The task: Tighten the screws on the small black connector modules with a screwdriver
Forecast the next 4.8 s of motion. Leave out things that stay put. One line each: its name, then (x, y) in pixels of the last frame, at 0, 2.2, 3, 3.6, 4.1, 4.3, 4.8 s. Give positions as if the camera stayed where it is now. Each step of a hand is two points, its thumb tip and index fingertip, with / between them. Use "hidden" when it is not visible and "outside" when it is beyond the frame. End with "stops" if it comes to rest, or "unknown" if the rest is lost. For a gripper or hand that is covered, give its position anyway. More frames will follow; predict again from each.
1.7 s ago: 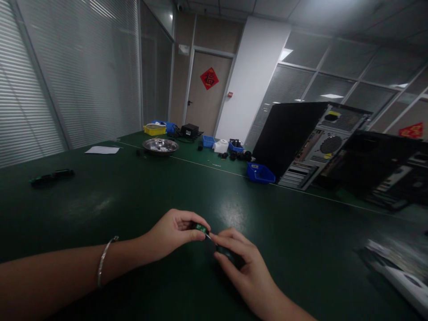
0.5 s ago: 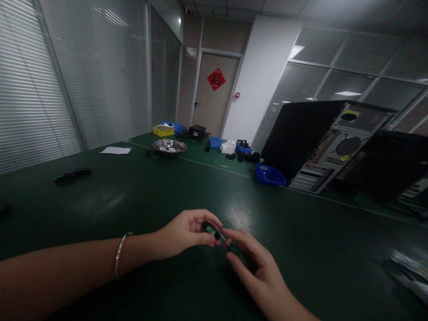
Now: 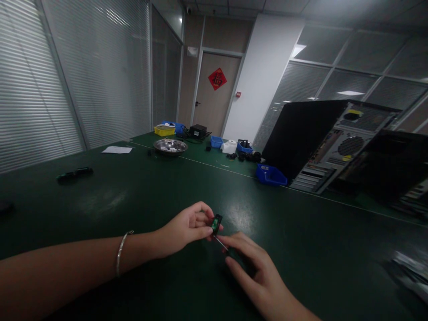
small black connector module with green circuit board: (216, 225) (212, 232) (212, 231) (216, 236) (212, 257) (213, 259) (214, 263)
green-handled screwdriver: (231, 252) (230, 246) (234, 247) (236, 249) (239, 243) (239, 243) (234, 257)
left hand: (217, 234)/(214, 219) (215, 246)/(221, 225) (216, 239)/(223, 230) (217, 243)/(224, 235) (216, 250)/(224, 255) (216, 269)/(233, 274) (223, 308)/(212, 260)
right hand: (229, 259)/(217, 240) (229, 258)/(221, 240) (231, 250)/(219, 236) (230, 252)/(220, 238) (234, 245)/(225, 232) (233, 247)/(224, 234) (229, 277)/(223, 260)

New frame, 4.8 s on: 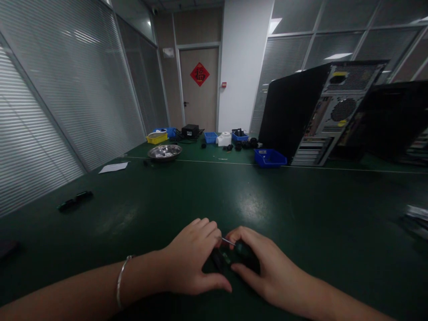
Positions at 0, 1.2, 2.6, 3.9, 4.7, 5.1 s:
small black connector module with green circuit board: (222, 259) (227, 247) (207, 218) (210, 227) (212, 232) (212, 232)
green-handled screwdriver: (240, 248) (248, 241) (242, 247) (232, 241) stops
left hand: (236, 300)/(220, 256) (234, 279)/(232, 241) (209, 217)/(216, 217) (215, 234)/(222, 226) (216, 241)/(224, 228) (217, 242)/(225, 230)
right hand: (239, 269)/(230, 254) (234, 253)/(236, 246) (234, 251)/(232, 246) (233, 246)/(217, 231) (232, 248)/(217, 234) (231, 249)/(217, 237)

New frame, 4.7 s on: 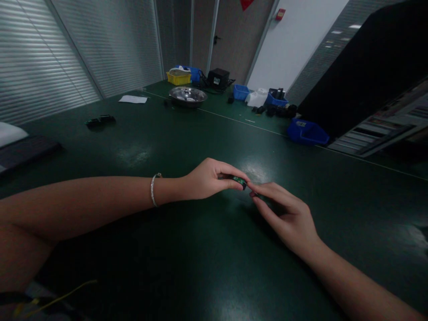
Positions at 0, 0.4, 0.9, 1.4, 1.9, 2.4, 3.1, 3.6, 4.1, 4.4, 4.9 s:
small black connector module with green circuit board: (239, 182) (239, 182) (239, 180) (241, 182) (240, 182) (245, 180) (242, 176) (245, 181) (247, 184) (247, 183) (235, 195)
left hand: (242, 190)/(253, 182) (243, 191)/(255, 184) (243, 188)/(253, 180) (243, 192)/(255, 183) (243, 194)/(251, 175) (242, 185)/(253, 174) (242, 184)/(248, 173) (243, 185)/(247, 180) (245, 188)/(248, 184) (246, 188)/(249, 180) (240, 192)/(247, 195)

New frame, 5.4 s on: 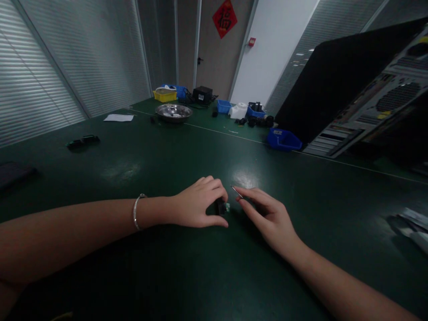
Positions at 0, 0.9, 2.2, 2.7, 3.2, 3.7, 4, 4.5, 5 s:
small black connector module with green circuit board: (223, 209) (223, 194) (233, 203) (232, 202) (183, 138) (196, 152) (206, 161) (217, 179) (217, 182)
green-handled screwdriver: (245, 199) (247, 202) (257, 206) (252, 210) (256, 202) (253, 199) (249, 198) (244, 199) (244, 200)
left hand: (228, 230)/(228, 206) (227, 209)/(233, 188) (238, 226)/(240, 199) (236, 208)/(241, 194) (183, 140)/(187, 135) (196, 150)/(203, 147) (206, 158)/(217, 156) (217, 178)/(227, 179) (222, 190)/(227, 186)
right hand: (243, 202)/(233, 189) (235, 211)/(234, 200) (238, 211)/(245, 204) (239, 213)/(238, 207) (247, 205)/(245, 201) (246, 202)/(244, 197) (243, 202)/(239, 196) (242, 205)/(235, 191) (241, 205)/(232, 191)

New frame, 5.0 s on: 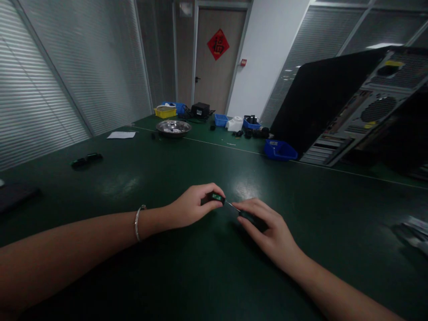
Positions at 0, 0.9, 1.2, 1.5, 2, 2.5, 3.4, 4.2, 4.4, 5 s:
small black connector module with green circuit board: (217, 197) (218, 205) (219, 207) (220, 209) (219, 206) (221, 206) (221, 206) (221, 204) stops
left hand: (221, 205)/(227, 200) (225, 214)/(231, 205) (224, 214)/(231, 208) (222, 213)/(229, 208) (224, 213)/(233, 205) (224, 213)/(231, 205) (225, 214)/(233, 205) (226, 213)/(233, 205) (227, 211)/(235, 203) (227, 210)/(233, 202)

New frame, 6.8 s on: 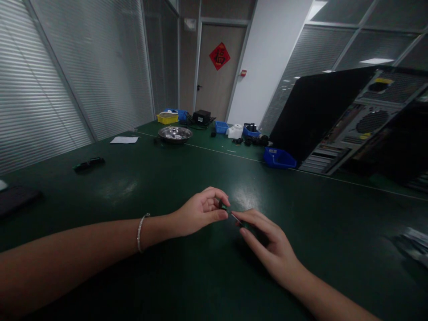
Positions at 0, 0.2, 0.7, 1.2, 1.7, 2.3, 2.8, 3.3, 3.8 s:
left hand: (230, 216)/(229, 208) (225, 208)/(229, 207) (226, 212)/(226, 195) (225, 205)/(233, 201) (228, 216)/(240, 210) (226, 215)/(233, 209) (228, 217)/(234, 210) (230, 216)/(234, 210) (228, 212)/(224, 201)

